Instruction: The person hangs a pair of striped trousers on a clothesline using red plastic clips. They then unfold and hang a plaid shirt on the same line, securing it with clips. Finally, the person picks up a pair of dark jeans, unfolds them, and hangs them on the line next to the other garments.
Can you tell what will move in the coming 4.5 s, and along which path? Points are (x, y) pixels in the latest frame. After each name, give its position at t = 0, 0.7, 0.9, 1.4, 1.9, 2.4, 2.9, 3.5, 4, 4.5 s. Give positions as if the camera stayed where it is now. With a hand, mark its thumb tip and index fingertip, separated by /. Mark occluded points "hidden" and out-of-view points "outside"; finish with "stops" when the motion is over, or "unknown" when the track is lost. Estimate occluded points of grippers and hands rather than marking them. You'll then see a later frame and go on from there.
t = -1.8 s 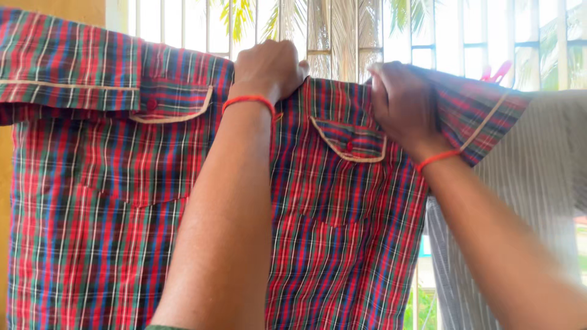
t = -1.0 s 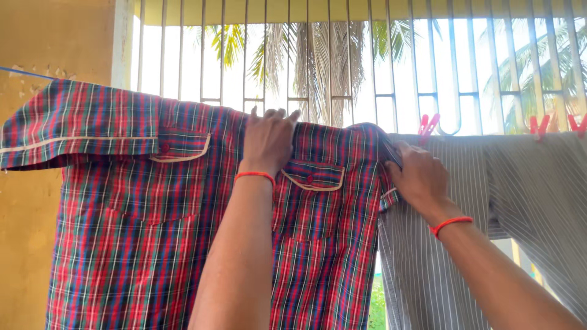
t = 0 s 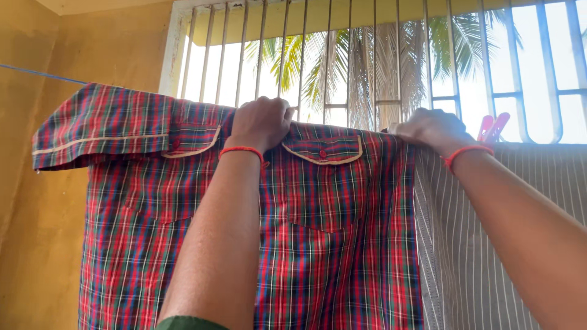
red plaid shirt: (261, 229) (277, 244) (277, 244) (267, 248) (253, 250) (285, 251) (316, 240) (321, 237) (334, 236) (337, 243)
left hand: (292, 109)/(284, 116) (285, 122)/(275, 131) (288, 120)/(283, 123) (355, 139)/(341, 147) (335, 138)/(323, 145) (319, 125)/(300, 128) (246, 140)/(230, 97) (199, 88)/(205, 90) (236, 81)/(230, 86) (229, 115)/(215, 125)
right hand: (393, 128)/(416, 128) (368, 121)/(385, 148) (377, 135)/(387, 150) (411, 141)/(422, 146) (420, 146)/(426, 140) (404, 137)/(413, 145) (284, 107)/(289, 96) (276, 135)/(286, 121) (281, 137)/(292, 129) (278, 124)/(302, 149)

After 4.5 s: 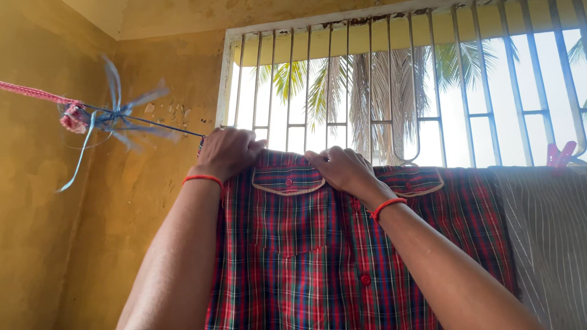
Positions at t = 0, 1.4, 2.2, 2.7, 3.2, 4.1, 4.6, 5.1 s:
red plaid shirt: (362, 266) (380, 296) (335, 310) (306, 279) (276, 283) (188, 247) (160, 251) (192, 254)
left hand: (261, 145)/(246, 153) (224, 119)/(223, 116) (225, 120)/(202, 130) unknown
right hand: (306, 153)/(327, 176) (337, 159)/(361, 179) (265, 142)/(283, 151) (295, 122)/(310, 127) (220, 126)/(245, 126) (153, 111)/(177, 111) (121, 87)/(132, 84) (115, 81)/(139, 90)

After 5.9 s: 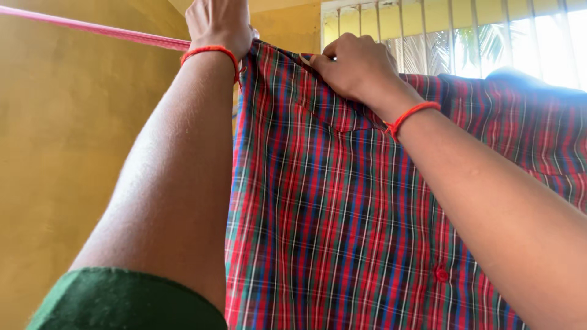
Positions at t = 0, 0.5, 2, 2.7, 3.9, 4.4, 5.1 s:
red plaid shirt: (422, 248) (342, 240) (254, 203) (204, 194) (212, 206) (178, 160) (199, 168)
left hand: (249, 30)/(235, 18) (164, 39)/(169, 39) (90, 38)/(77, 33) (174, 42)/(163, 62) (233, 80)/(217, 69) outside (147, 42)/(126, 31)
right hand: (313, 58)/(325, 66) (239, 56)/(243, 67) (202, 54)/(235, 85) (212, 25)/(222, 20) (348, 82)/(365, 100) (313, 27)/(320, 16) (246, 62)/(263, 49)

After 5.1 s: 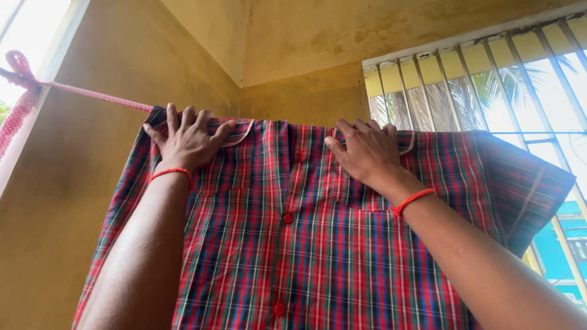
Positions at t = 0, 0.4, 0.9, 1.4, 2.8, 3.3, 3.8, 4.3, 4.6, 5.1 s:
red plaid shirt: (293, 257) (283, 262) (266, 271) (274, 293) (290, 308) stops
left hand: (232, 127)/(209, 116) (210, 121)/(192, 112) (294, 144)/(271, 118) (425, 158)/(402, 128) outside/(585, 151) outside outside outside outside outside
right hand: (328, 141)/(340, 126) (309, 141)/(322, 119) (364, 148)/(374, 119) (459, 173)/(461, 139) outside outside outside outside outside outside

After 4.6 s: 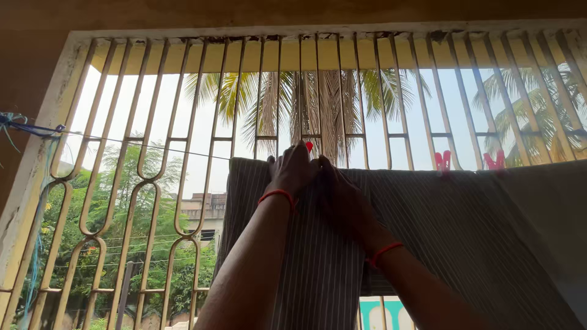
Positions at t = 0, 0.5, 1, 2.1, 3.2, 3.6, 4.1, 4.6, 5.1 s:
red plastic clip: (307, 148) (329, 158) (422, 151) (308, 199) outside outside outside outside outside
red plastic clip: (443, 162) (443, 162) (444, 166) (301, 184) outside outside outside outside outside
left hand: (318, 161)/(306, 152) (317, 141)/(307, 140) (374, 146)/(363, 146) (298, 189)/(289, 148) outside outside outside outside outside
right hand: (321, 193)/(324, 157) (409, 167)/(416, 147) (445, 155)/(444, 151) (294, 190)/(299, 150) (17, 129)/(14, 83) outside outside outside outside

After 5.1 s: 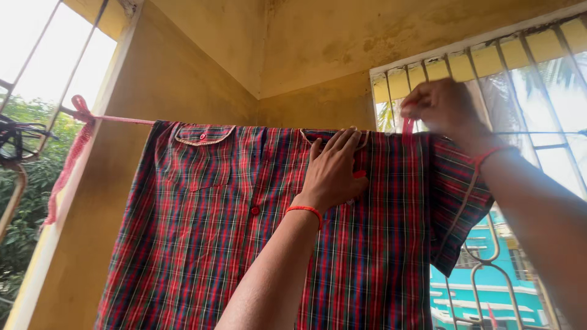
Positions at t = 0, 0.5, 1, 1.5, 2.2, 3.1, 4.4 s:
red plastic clip: (359, 175) (332, 157) (256, 183) (191, 205) (195, 141) (194, 124) (182, 122)
red plastic clip: (408, 126) (368, 140) stops
left hand: (362, 180)/(356, 132) (360, 148)/(338, 119) (240, 190)/(211, 145) (215, 205)/(189, 156) (190, 148)/(181, 122) (183, 129)/(186, 131) (210, 183)/(199, 156)
right hand: (405, 113)/(407, 107) (382, 102)/(385, 80) (214, 186)/(223, 183) (196, 194)/(202, 200) (217, 131)/(215, 130) (206, 115)/(208, 109) (228, 179)/(238, 146)

